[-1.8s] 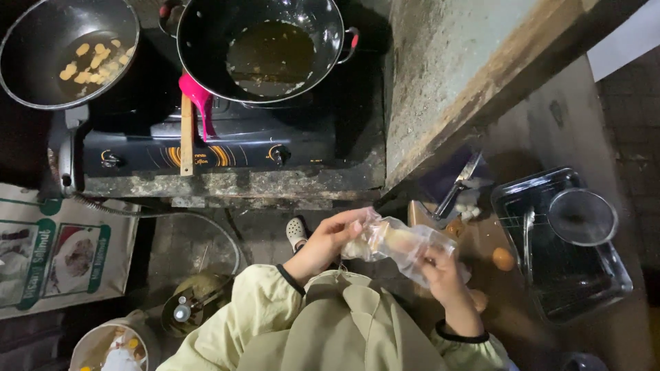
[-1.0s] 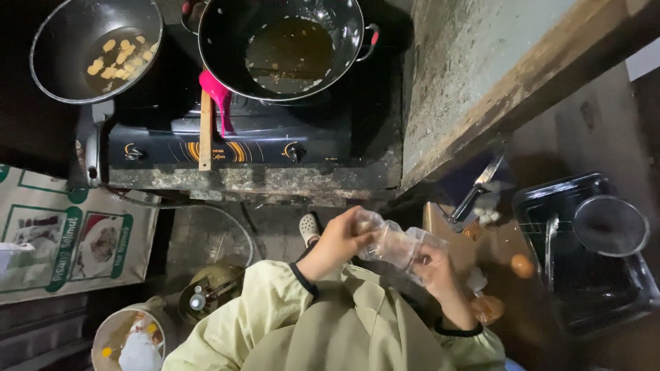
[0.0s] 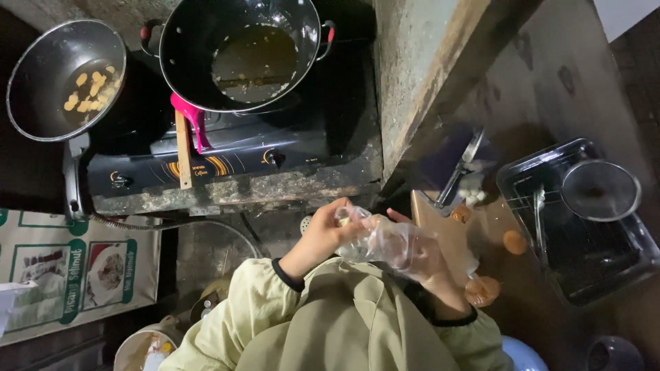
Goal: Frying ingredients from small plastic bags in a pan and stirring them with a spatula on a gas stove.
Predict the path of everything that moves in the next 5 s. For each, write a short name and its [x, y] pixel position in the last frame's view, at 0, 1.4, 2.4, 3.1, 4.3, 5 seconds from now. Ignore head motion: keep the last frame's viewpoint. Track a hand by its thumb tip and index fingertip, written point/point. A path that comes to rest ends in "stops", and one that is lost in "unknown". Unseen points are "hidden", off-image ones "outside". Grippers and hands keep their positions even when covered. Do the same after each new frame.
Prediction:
clear plastic bag of sliced ingredients: [384, 240] [387, 230] [371, 224] [361, 227] [346, 239] [373, 244]
small clear sachet of tan seasoning: hidden hidden hidden [366, 217] [474, 214] [473, 214]
left hand: [373, 225]/[362, 222] [361, 221]/[350, 215] [358, 226]/[345, 218] [335, 210]/[333, 217] [323, 219]/[339, 224] [339, 220]/[346, 215]
right hand: [395, 214]/[390, 228] [374, 243]/[377, 226] [363, 234]/[368, 224] [376, 234]/[375, 231] [468, 212]/[475, 209] [384, 255]/[386, 243]

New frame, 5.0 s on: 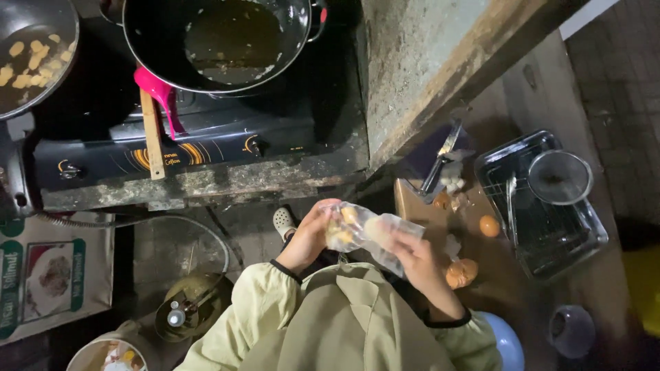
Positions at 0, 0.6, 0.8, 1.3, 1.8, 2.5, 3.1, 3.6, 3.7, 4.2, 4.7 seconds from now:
clear plastic bag of sliced ingredients: [368, 233] [365, 212] [363, 208] [350, 204] [340, 199] [340, 200] [333, 199] [335, 208] [336, 210] [353, 220] [360, 219]
small sachet of yellowish seasoning powder: hidden hidden hidden hidden hidden hidden hidden hidden hidden [368, 227] [410, 218]
left hand: [334, 209]/[339, 205] [323, 205]/[324, 195] [322, 200]/[319, 198] [314, 191]/[307, 190] [320, 186]/[331, 179] [325, 195]/[330, 189] [318, 190]/[328, 188] [318, 200]/[330, 198] [320, 204]/[331, 203] [338, 215]/[353, 216] [337, 210]/[354, 218]
right hand: [380, 243]/[380, 231] [391, 228]/[392, 210] [387, 226]/[389, 208] [371, 219]/[374, 197] [363, 215]/[362, 202] [357, 217]/[354, 213] [354, 219]/[359, 212] [356, 226]/[357, 222] [358, 227]/[359, 223] [374, 220]/[377, 222] [425, 220]/[423, 216]

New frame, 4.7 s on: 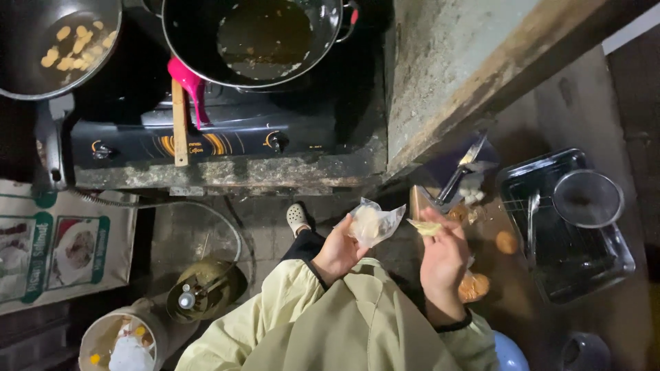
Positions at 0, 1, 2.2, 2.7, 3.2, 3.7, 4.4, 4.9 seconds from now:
clear plastic bag of sliced ingredients: [373, 223] [467, 176] [470, 154] [470, 154] hidden hidden hidden hidden
small sachet of yellowish seasoning powder: [425, 227] [494, 305] [427, 240] [347, 207] [274, 204] [196, 204] [177, 162] [192, 162]
left hand: [351, 212]/[367, 221] [428, 181]/[434, 185] [415, 235]/[419, 235] [353, 214]/[354, 218] [283, 208]/[277, 215] [200, 207]/[201, 213] [181, 166]/[183, 173] [187, 165]/[188, 174]
right hand: [440, 230]/[438, 226] [497, 315]/[499, 316] [442, 237]/[440, 233] [356, 230]/[355, 214] [287, 216]/[282, 208] [210, 208]/[218, 214] [191, 167]/[166, 157] [207, 173]/[177, 158]

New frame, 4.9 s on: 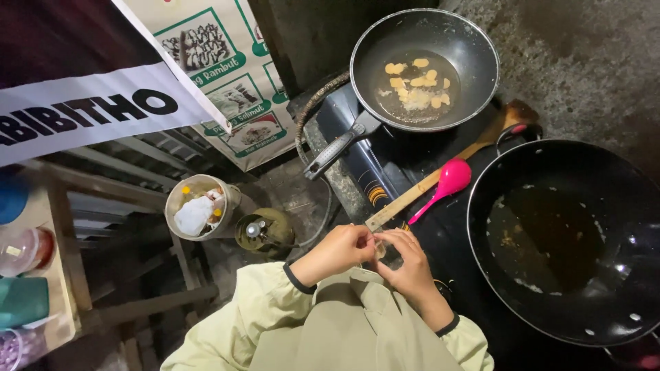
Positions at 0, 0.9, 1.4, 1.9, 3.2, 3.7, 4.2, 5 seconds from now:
small sachet of yellowish seasoning powder: [378, 249] [422, 157] [442, 73] [449, 69] [444, 63] [442, 63] [437, 68] [435, 72]
left hand: [374, 251]/[367, 253] [322, 214]/[328, 216] [265, 188]/[277, 191] [256, 188]/[270, 191] [248, 180]/[264, 187] [245, 178]/[264, 179] [250, 177]/[268, 178] [254, 172]/[271, 171]
right hand: [376, 261]/[376, 236] [432, 145]/[423, 148] [442, 69]/[448, 77] [445, 66]/[457, 74] [445, 63]/[454, 73] [451, 68]/[451, 70] [447, 76]/[441, 63] [433, 71]/[441, 73]

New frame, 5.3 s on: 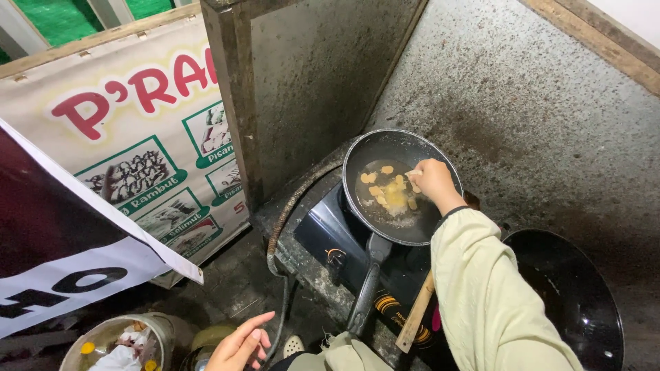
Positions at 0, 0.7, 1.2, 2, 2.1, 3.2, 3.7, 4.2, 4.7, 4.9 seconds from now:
small sachet of yellowish seasoning powder: [414, 178] [417, 177] [432, 178] [442, 180] [437, 181] [441, 175] [534, 258] outside outside outside
left hand: [259, 329]/[271, 314] [259, 328]/[271, 314] [269, 329]/[281, 315] [278, 338]/[288, 322] [282, 337]/[291, 320] unknown
right hand: [412, 177]/[415, 182] [413, 176]/[420, 183] [427, 177]/[425, 175] [444, 195]/[438, 190] [437, 193]/[434, 186] [437, 173]/[439, 174] [531, 258]/[525, 253] outside outside outside

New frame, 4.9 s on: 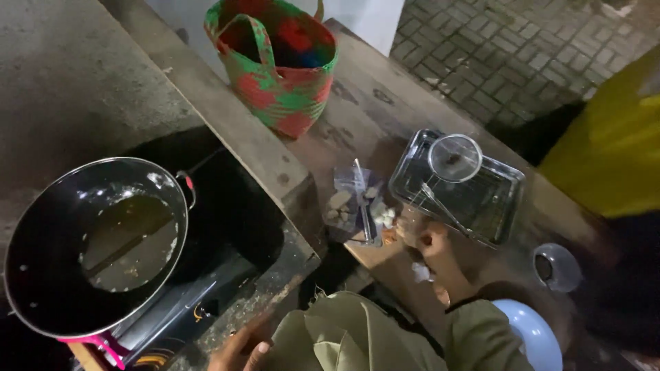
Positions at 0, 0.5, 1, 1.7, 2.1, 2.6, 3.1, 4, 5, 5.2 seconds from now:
small sachet of yellowish seasoning powder: [342, 259] [387, 229] [389, 231] [390, 231] [390, 228] [396, 233] [396, 233] [396, 233] hidden hidden
small clear sachet of tan seasoning: hidden hidden [408, 217] hidden hidden [411, 223] [410, 239] [309, 308] outside outside
left hand: [270, 341]/[268, 316] [283, 352]/[280, 327] [296, 356]/[289, 329] outside/[301, 343] outside/[304, 348] outside/[301, 350] [321, 358]/[321, 336] [298, 329]/[296, 327] outside outside
right hand: [418, 241]/[418, 242] [398, 232]/[392, 219] [386, 246]/[387, 242] [387, 239]/[386, 240] [389, 239]/[389, 238] [413, 233]/[407, 216] [413, 239]/[411, 237] [313, 316]/[312, 316] outside outside

